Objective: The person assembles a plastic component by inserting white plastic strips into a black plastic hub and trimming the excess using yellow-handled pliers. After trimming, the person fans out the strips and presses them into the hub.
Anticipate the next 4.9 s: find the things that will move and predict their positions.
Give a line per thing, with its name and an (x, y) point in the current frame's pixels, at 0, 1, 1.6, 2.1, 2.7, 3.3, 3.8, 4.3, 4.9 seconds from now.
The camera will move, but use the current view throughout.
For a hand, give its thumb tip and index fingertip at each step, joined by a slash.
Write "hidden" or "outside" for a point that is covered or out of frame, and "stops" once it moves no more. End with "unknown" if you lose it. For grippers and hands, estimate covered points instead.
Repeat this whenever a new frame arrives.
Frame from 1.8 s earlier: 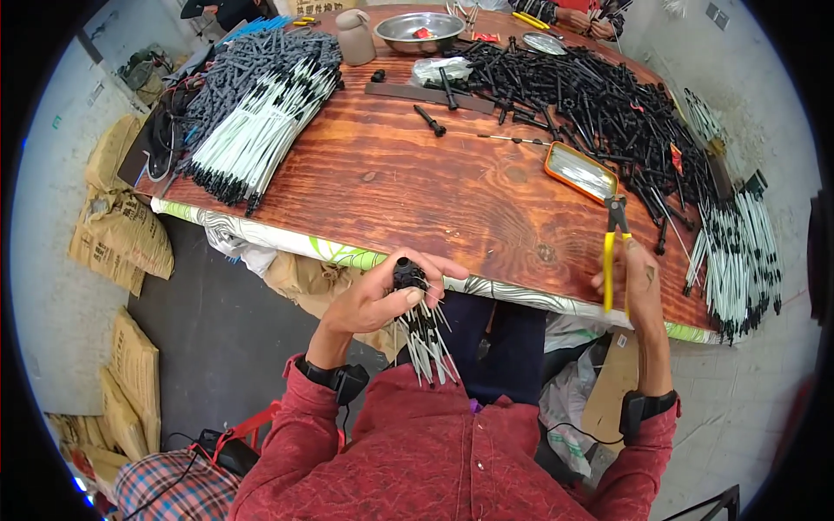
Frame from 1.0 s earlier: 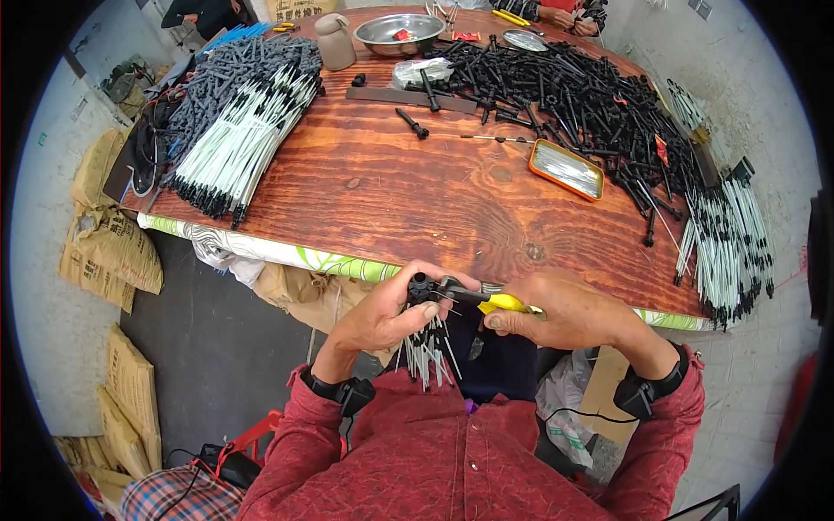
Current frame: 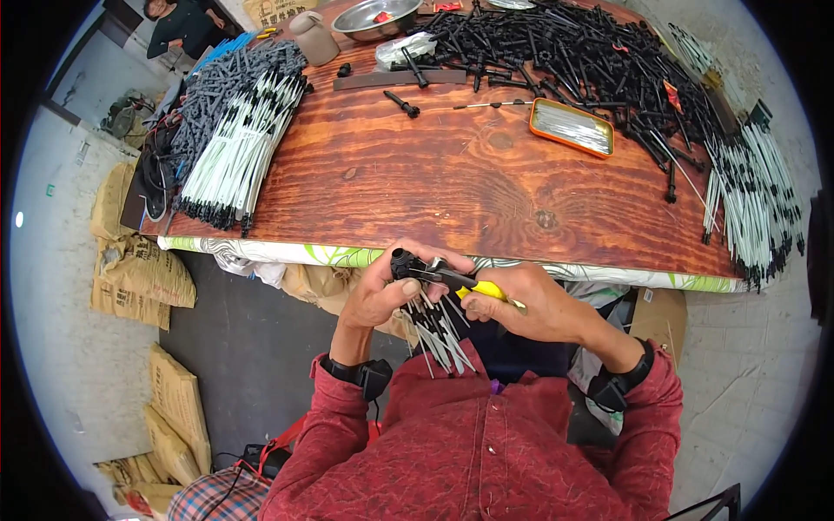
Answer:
black plastic hub with white strips: (424, 310) (430, 315) (436, 315) (418, 309) (416, 311) (413, 306) (413, 308) (405, 313) (403, 310)
yellow-handled pliers: (472, 285) (488, 288) (489, 277) (473, 289) (453, 290) (467, 291) (566, 202) (574, 207) (574, 207)
left hand: (416, 283)/(436, 260) (427, 287)/(444, 257) (439, 287)/(453, 255) (408, 281)/(425, 257) (401, 279)/(413, 261) (395, 274)/(413, 249) (389, 283)/(409, 248) (381, 290)/(394, 240) (377, 284)/(390, 257)
right hand: (470, 307)/(481, 302) (488, 309)/(506, 312) (485, 304)/(513, 300) (462, 308)/(483, 291) (445, 303)/(468, 290) (464, 309)/(479, 294) (558, 217)/(572, 210) (424, 299)/(433, 288) (421, 299)/(430, 287)

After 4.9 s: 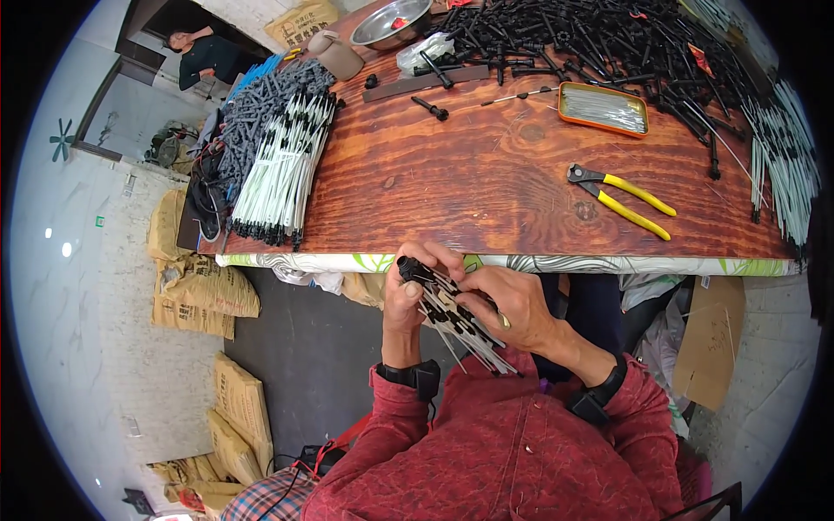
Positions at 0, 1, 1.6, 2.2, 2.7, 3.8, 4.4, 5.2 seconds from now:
black plastic hub with white strips: (444, 313) (454, 308) (452, 304) (437, 305) (437, 302) (442, 296) (440, 299) (442, 304)
left hand: (415, 289)/(429, 261) (422, 279)/(439, 258) (422, 275)/(438, 251) (394, 272)/(412, 251) (396, 267)/(414, 247) (405, 249)/(426, 234) (400, 256)/(426, 237) (402, 259)/(428, 244)
right hand: (464, 300)/(472, 288) (465, 294)/(472, 285) (460, 286)/(474, 283) (444, 282)/(454, 279) (448, 276)/(456, 272) (454, 267)/(461, 265) (453, 270)/(459, 268) (453, 274)/(461, 272)

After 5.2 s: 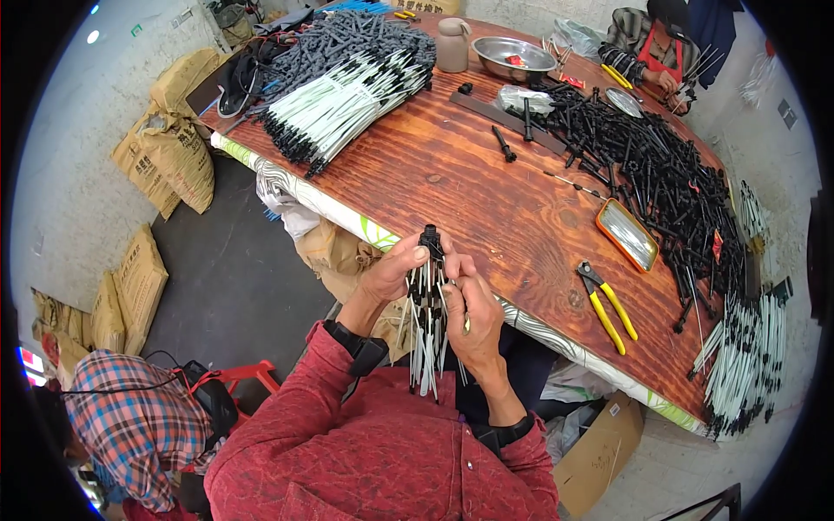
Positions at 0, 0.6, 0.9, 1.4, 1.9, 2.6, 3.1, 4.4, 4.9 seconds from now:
black plastic hub with white strips: (427, 306) (435, 310) (448, 314) (457, 320) (462, 318) (463, 315) (471, 318) (475, 316) (469, 319)
yellow-handled pliers: (603, 300) (603, 300) (603, 300) (603, 300) (603, 300) (603, 300) (603, 300) (601, 299) (581, 310)
left hand: (424, 248)/(446, 250) (447, 261)/(462, 261) (464, 279)/(475, 274) (475, 291)/(487, 283) (482, 291)/(488, 283) (476, 293)/(486, 277) (493, 303)/(499, 286) (501, 300)/(504, 286) (501, 296)/(504, 283)
right hand: (449, 287)/(456, 289) (456, 292)/(460, 293) (465, 307)/(470, 300) (474, 311)/(476, 301) (486, 313)/(489, 310) (486, 300)/(497, 288) (500, 310)/(508, 301) (611, 325)/(625, 324) (573, 343)/(568, 349)

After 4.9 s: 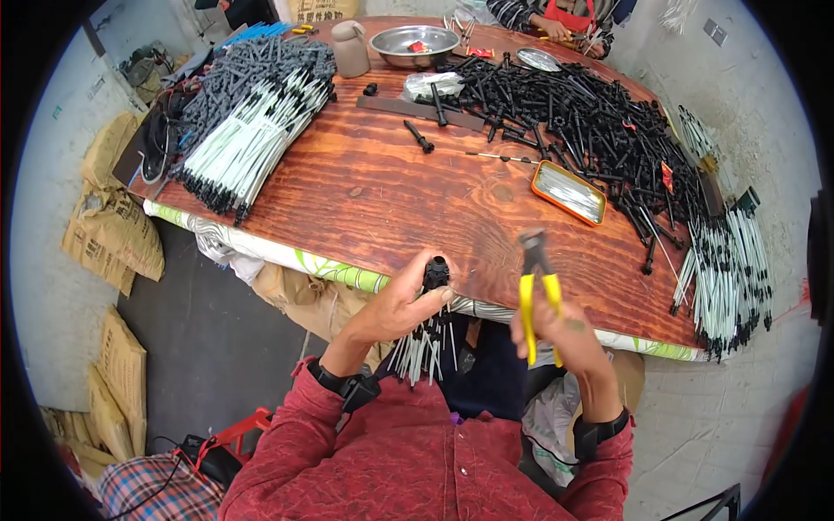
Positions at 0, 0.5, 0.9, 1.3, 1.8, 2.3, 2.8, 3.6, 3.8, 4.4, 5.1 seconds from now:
black plastic hub with white strips: (426, 326) (423, 323) (422, 324) (425, 324) (429, 324) (422, 323) (425, 338) (425, 331) (424, 331) (430, 339) (433, 343)
yellow-handled pliers: (538, 287) (495, 286) (497, 285) (494, 288) (496, 292) (495, 296) (499, 316) (494, 311) (493, 312) (501, 341) (509, 342)
left hand: (452, 293)/(451, 280) (447, 289)/(446, 271) (449, 288)/(447, 269) (450, 289)/(448, 270) (449, 288)/(445, 272) (445, 292)/(445, 269) (453, 308)/(461, 290) (452, 297)/(457, 285) (451, 298)/(458, 286) (460, 321)/(476, 296) (460, 319)/(477, 295)
right hand: (539, 321)/(536, 327) (514, 314)/(499, 285) (515, 305)/(510, 280) (511, 315)/(494, 288) (512, 310)/(505, 284) (512, 329)/(498, 308) (501, 340)/(489, 334) (496, 335)/(485, 327) (496, 335)/(486, 324) (523, 353)/(528, 372) (528, 353)/(511, 363)

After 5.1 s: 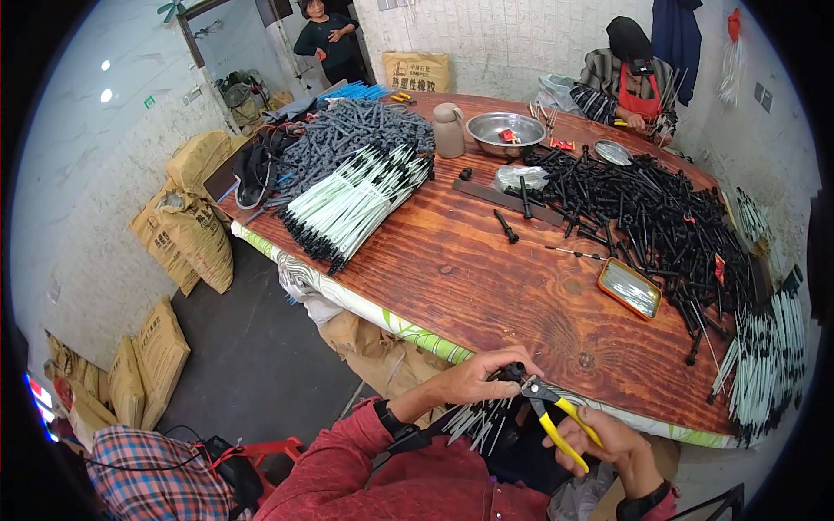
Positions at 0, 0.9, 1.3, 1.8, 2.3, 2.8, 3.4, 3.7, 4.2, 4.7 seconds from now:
yellow-handled pliers: (556, 414) (557, 412) (559, 391) (548, 403) (561, 407) (568, 396) (563, 389) (558, 394) (546, 399) (553, 391)
left hand: (519, 390)/(536, 372) (524, 389)/(539, 372) (525, 378)/(539, 359) (516, 388)/(531, 372) (525, 393)/(538, 377) (526, 390)/(538, 369) (521, 376)/(529, 359) (521, 377)/(528, 359) (516, 378)/(523, 363) (511, 381)/(521, 362)
right hand: (571, 427)/(554, 435) (571, 420)/(560, 421) (566, 427)/(576, 393) (580, 403)/(539, 429) (571, 421)/(558, 426) (583, 414)/(564, 402) (578, 408)/(561, 394) (576, 415)/(557, 398) (555, 415)/(545, 412) (566, 404)/(557, 401)

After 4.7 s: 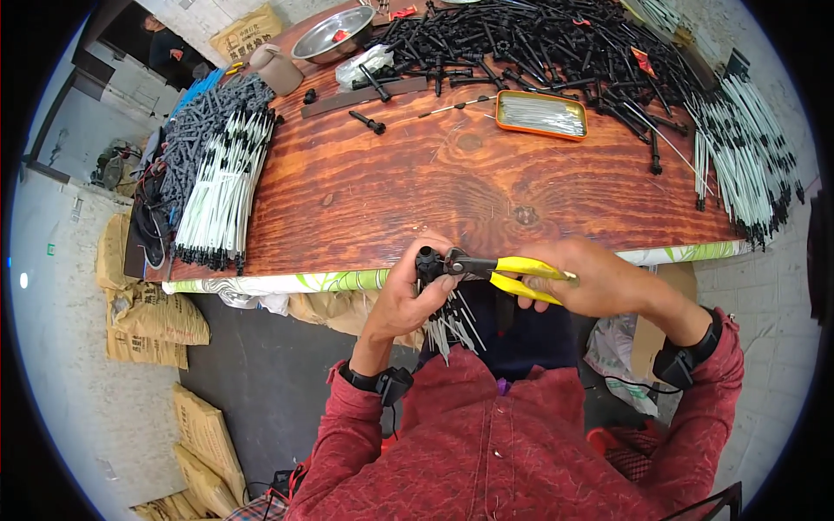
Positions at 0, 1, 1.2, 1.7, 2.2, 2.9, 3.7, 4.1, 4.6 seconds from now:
right hand: (524, 283)/(514, 282) (539, 298)/(520, 305) (536, 298)/(522, 303) (519, 301)/(512, 293) (495, 307)/(502, 319) (525, 302)/(506, 293) (544, 292)/(511, 277) (516, 307)/(496, 281) (514, 300)/(499, 275)

